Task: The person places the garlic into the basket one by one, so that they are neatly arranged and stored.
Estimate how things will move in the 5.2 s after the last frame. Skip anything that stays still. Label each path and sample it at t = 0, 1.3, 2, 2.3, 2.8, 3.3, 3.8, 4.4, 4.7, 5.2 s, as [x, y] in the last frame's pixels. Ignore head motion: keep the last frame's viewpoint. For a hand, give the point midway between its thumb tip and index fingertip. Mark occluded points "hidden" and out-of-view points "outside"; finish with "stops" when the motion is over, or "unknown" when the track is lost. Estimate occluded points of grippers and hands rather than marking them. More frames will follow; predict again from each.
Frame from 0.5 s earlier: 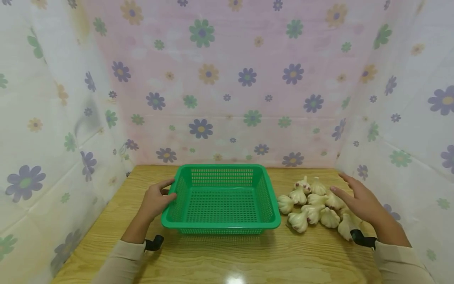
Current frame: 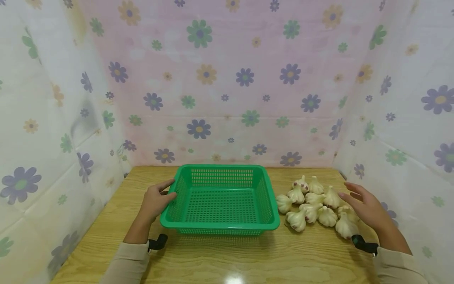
white garlic bulb: [346, 213] [348, 212] [344, 207] [343, 202] [337, 192] [324, 182] [305, 175] [284, 173] [272, 171] [260, 172]
right hand: [348, 188] [348, 205] [347, 200] [350, 197] [345, 186] [333, 175] [313, 169] [290, 167] [279, 166] [265, 167]

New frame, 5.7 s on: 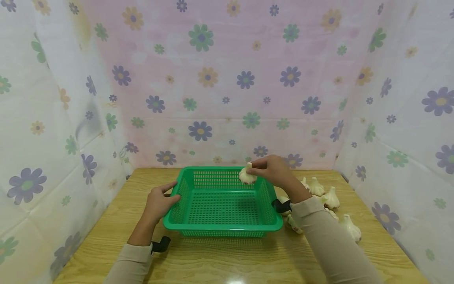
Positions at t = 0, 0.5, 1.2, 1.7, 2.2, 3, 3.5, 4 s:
white garlic bulb: [248, 175] [235, 177] [217, 185] [207, 188] [200, 189] [196, 194] stops
right hand: [252, 171] [238, 172] [220, 180] [209, 184] [203, 185] [201, 193] stops

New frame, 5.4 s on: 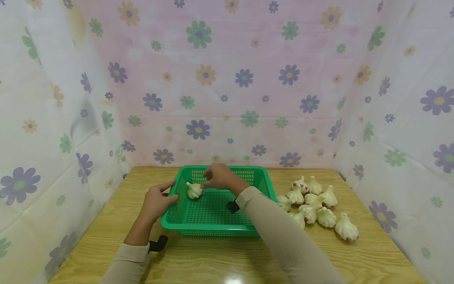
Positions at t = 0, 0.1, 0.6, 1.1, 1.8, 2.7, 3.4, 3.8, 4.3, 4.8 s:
right hand: [205, 183] [207, 181] [215, 178] [223, 180] [253, 184] [295, 184] [329, 175] [335, 179] [336, 190] [335, 194]

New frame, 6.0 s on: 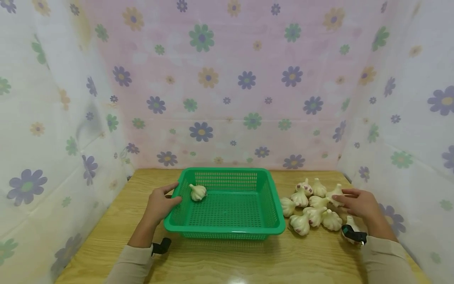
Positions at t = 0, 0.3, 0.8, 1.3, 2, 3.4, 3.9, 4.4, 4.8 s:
white garlic bulb: [336, 196] [337, 192] [337, 187] [329, 182] [314, 175] [252, 173] [240, 176] [231, 183] [226, 188]
right hand: [344, 194] [346, 190] [346, 185] [338, 180] [323, 174] [258, 173] [245, 177] [236, 183] [231, 188]

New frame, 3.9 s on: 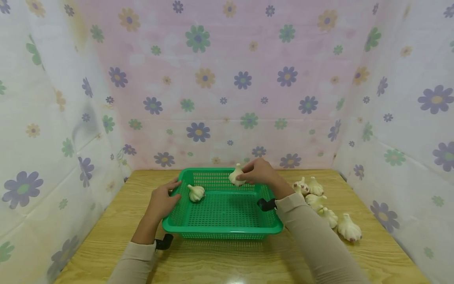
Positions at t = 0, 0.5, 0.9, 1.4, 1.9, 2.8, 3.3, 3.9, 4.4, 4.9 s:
white garlic bulb: [238, 176] [228, 183] [223, 188] [217, 190] [212, 191] stops
right hand: [242, 177] [233, 183] [228, 188] [223, 190] [218, 193] [217, 193] [217, 192] [217, 188] [214, 186] [222, 182]

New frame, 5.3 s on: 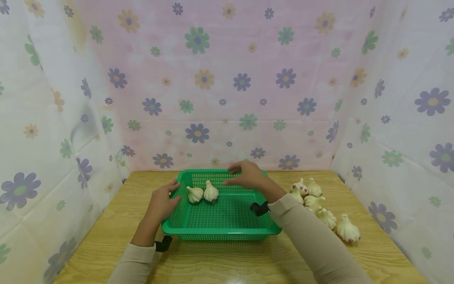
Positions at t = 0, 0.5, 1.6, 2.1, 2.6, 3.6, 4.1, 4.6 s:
right hand: [229, 177] [243, 175] [293, 184] [322, 191] [341, 201] [354, 214] [352, 219] [350, 222]

